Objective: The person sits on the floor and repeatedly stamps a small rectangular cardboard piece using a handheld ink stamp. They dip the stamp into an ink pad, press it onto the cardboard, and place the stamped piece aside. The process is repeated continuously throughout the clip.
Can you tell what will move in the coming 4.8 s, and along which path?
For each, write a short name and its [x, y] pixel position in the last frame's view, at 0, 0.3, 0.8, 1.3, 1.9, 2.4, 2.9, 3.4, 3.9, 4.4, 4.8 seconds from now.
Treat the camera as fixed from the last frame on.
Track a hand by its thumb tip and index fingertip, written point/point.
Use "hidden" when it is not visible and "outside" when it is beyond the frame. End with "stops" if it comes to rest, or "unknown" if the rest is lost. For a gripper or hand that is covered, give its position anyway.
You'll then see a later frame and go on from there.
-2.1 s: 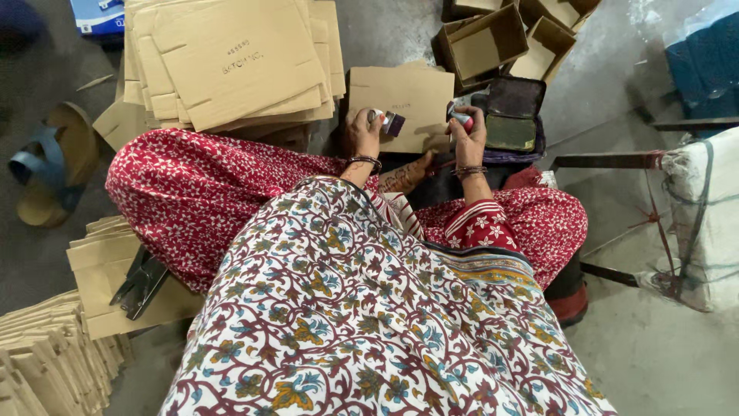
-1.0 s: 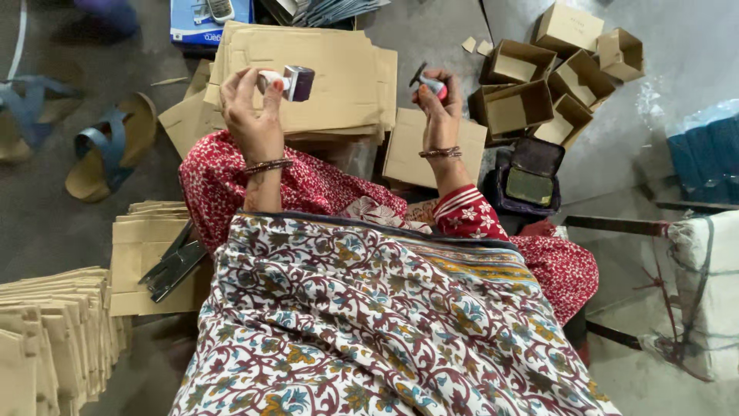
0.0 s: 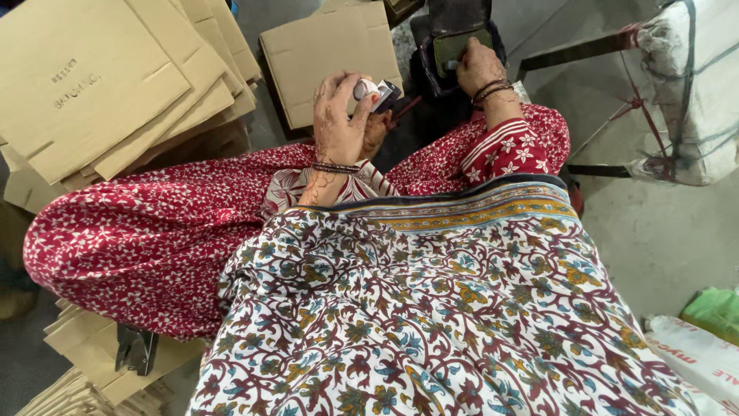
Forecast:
white-handled rubber stamp: [378, 94] [381, 92] [400, 59] [471, 48] [467, 20] [316, 65] [307, 78] [318, 61] [344, 60] [327, 50] [327, 71]
red-knobbed rubber stamp: [455, 64] [453, 69] [507, 33] [517, 41] [525, 41] [441, 38] [348, 74] [374, 48] [429, 61] [416, 42] [405, 39]
left hand: [375, 96]/[361, 78] [376, 96]/[367, 77] [403, 63]/[399, 42] [473, 44]/[487, 23] [481, 12]/outside [312, 69]/[300, 51] [310, 88]/[292, 72] [321, 71]/[307, 48] [342, 57]/[341, 30] [308, 42]/[292, 40] [313, 47]/[295, 45]
right hand: [459, 61]/[467, 49] [460, 63]/[464, 47] [498, 31]/[506, 25] [512, 37]/[521, 31] [517, 32]/[525, 26] [436, 38]/[450, 33] [352, 80]/[353, 51] [374, 47]/[381, 37] [427, 66]/[435, 63] [407, 42]/[412, 28] [395, 41]/[400, 26]

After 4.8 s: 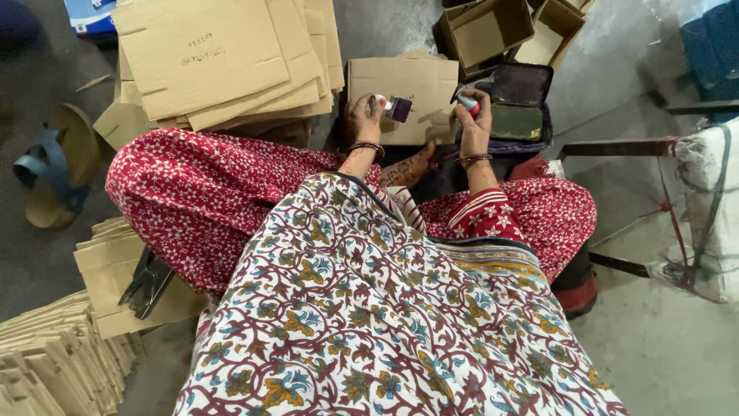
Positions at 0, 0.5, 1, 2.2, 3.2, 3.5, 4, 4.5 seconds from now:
white-handled rubber stamp: [393, 107] [390, 106] [423, 75] [389, 113] [410, 106] [403, 82] [393, 115] [419, 106]
red-knobbed rubber stamp: [466, 102] [470, 101] [520, 87] hidden [485, 117] [482, 118] [464, 110] [499, 105]
flat cardboard piece: [403, 101] [404, 101] [425, 59] [216, 70] stops
flat cardboard piece: hidden hidden [403, 109] [403, 109] [403, 109] [403, 109] [402, 102] [435, 88]
left hand: [388, 86]/[373, 80] [388, 83]/[374, 77] [413, 73]/[397, 57] [390, 116]/[377, 103] [406, 105]/[415, 87] [401, 74]/[388, 55] [387, 94]/[378, 84] [412, 94]/[404, 78]
right hand: [458, 100]/[465, 90] [464, 99]/[472, 89] [512, 83]/[527, 71] [407, 127]/[415, 112] [481, 117]/[492, 113] [471, 112]/[478, 108] [454, 105]/[461, 97] [491, 97]/[501, 91]

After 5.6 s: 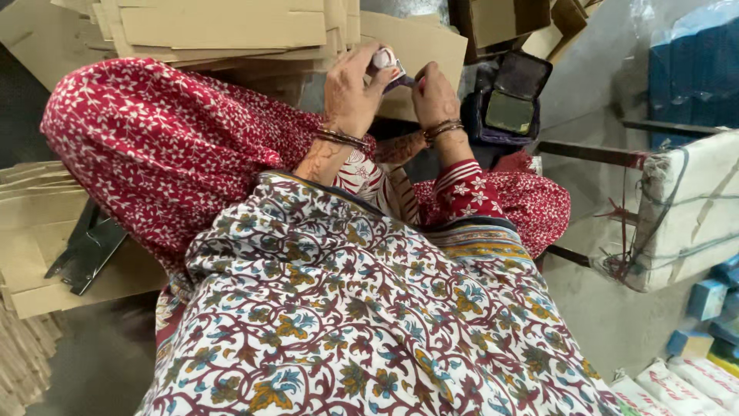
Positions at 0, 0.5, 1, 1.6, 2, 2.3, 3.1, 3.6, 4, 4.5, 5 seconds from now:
white-handled rubber stamp: [389, 67] [387, 68] [411, 69] [398, 31] [382, 70] [374, 67] [404, 59] outside [381, 54] [401, 60] [412, 72]
red-knobbed rubber stamp: [413, 83] [392, 89] [481, 115] [473, 107] [456, 86] [459, 87] [511, 90] outside [406, 84] [450, 99] [494, 115]
flat cardboard piece: [410, 65] [410, 65] [410, 65] [410, 65] [430, 75] [431, 75] [467, 57] outside stops
left hand: [398, 68]/[382, 43] [392, 75]/[387, 50] [410, 69]/[420, 58] [401, 27]/[397, 7] [384, 49]/[366, 42] [372, 45]/[356, 41] [392, 50]/[379, 36] outside [368, 50]/[355, 28] [402, 63]/[389, 36] [413, 71]/[420, 51]
right hand: [417, 84]/[425, 75] [388, 91]/[404, 75] [476, 110]/[486, 109] [463, 95]/[470, 92] [449, 79]/[454, 74] [452, 79]/[457, 75] [510, 82]/[518, 77] outside [409, 85]/[416, 75] [391, 87]/[395, 70] [485, 106]/[493, 103]

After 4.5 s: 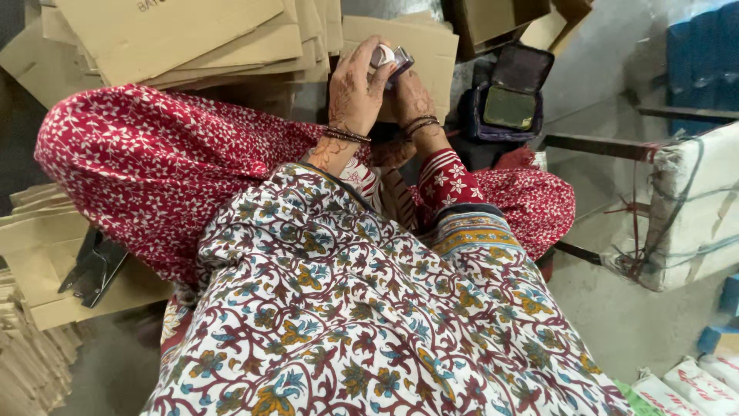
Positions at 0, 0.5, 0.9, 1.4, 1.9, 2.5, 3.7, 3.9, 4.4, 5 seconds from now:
white-handled rubber stamp: [391, 60] [407, 70] [408, 70] [390, 69] [378, 77] [411, 67] [383, 56] [396, 71] [386, 68] [406, 67]
red-knobbed rubber stamp: [450, 94] [496, 107] [484, 100] [466, 82] [462, 79] [490, 77] [419, 79] [427, 83] [447, 91] [470, 102]
flat cardboard piece: [401, 69] [401, 69] [401, 69] [403, 76] [403, 75] [447, 57] [200, 6] stops
left hand: [392, 63]/[378, 36] [409, 68]/[415, 48] [412, 70]/[418, 53] [375, 49]/[364, 38] [376, 54]/[361, 48] [405, 56]/[392, 45] [371, 52]/[355, 31] [395, 70]/[377, 49] [385, 59]/[375, 44] [412, 71]/[417, 43]
right hand: [390, 85]/[393, 68] [487, 99]/[495, 96] [471, 84]/[480, 84] [460, 71]/[466, 65] [454, 72]/[461, 65] [485, 71]/[494, 64] [418, 81]/[428, 67] [398, 84]/[403, 77] [389, 83]/[396, 68] [465, 100]/[474, 97]

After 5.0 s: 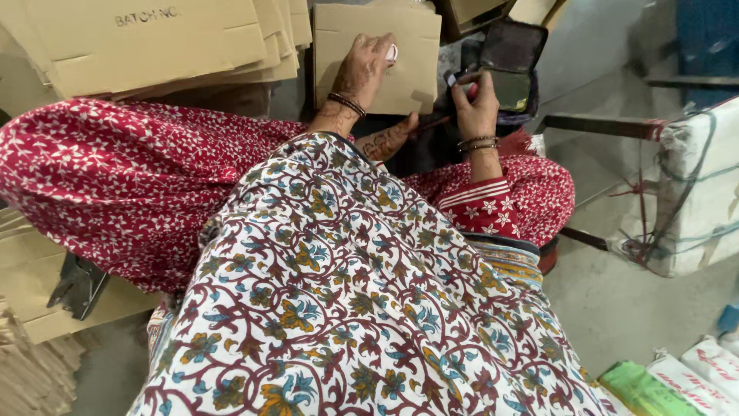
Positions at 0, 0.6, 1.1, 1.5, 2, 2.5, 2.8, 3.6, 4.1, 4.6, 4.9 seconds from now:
white-handled rubber stamp: [390, 53] [373, 31] [352, 80] [345, 74] [351, 73] [374, 66] [362, 40] [318, 33] [357, 46] [369, 33] [387, 49]
red-knobbed rubber stamp: [462, 86] [454, 79] [441, 63] [437, 56] [448, 55] [480, 54] [500, 27] [412, 28] [416, 39] [421, 50] [484, 82]
flat cardboard piece: [376, 59] [376, 59] [388, 64] [386, 59] [391, 63] [416, 49] [393, 4] [140, 28] stops
left hand: [397, 57]/[399, 26] [370, 27]/[356, 8] [345, 59]/[331, 54] [343, 54]/[330, 49] [349, 44]/[335, 38] [374, 44]/[362, 39] [356, 18]/[339, 9] [303, 24]/[285, 5] [360, 46]/[341, 25] [378, 40]/[369, 12] [390, 50]/[396, 29]
right hand: [456, 84]/[466, 80] [446, 73]/[455, 63] [430, 54]/[437, 44] [425, 49]/[434, 38] [437, 50]/[446, 39] [476, 44]/[484, 37] [496, 26]/[505, 17] [404, 34]/[412, 23] [371, 78]/[379, 57] [417, 48]/[426, 41] [475, 74]/[484, 70]

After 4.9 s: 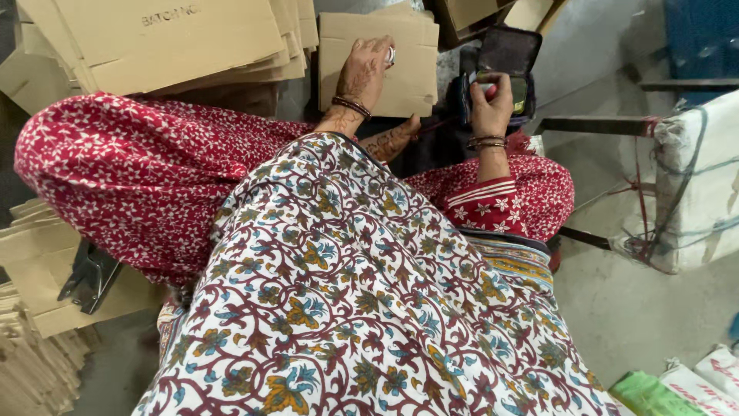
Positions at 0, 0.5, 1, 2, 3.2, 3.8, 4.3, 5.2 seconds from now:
white-handled rubber stamp: [389, 55] [386, 54] [362, 66] [355, 65] [256, 21] [360, 61] [369, 54] [370, 47]
red-knobbed rubber stamp: [483, 88] [470, 83] [445, 68] [454, 67] [416, 23] [433, 46] [447, 63] [451, 73]
flat cardboard piece: [379, 65] [379, 65] [381, 65] [386, 64] [154, 1] stops
left hand: [392, 57]/[397, 36] [387, 45]/[396, 34] [352, 38]/[344, 36] [354, 40]/[342, 37] [226, 17]/outside [356, 63]/[343, 43] [376, 59]/[369, 34] [354, 25]/[343, 17]
right hand: [474, 80]/[483, 77] [460, 75]/[467, 73] [434, 59]/[442, 45] [445, 58]/[454, 47] [410, 27]/[420, 17] [373, 89]/[374, 74] [442, 68]/[450, 61] [441, 63]/[447, 55]

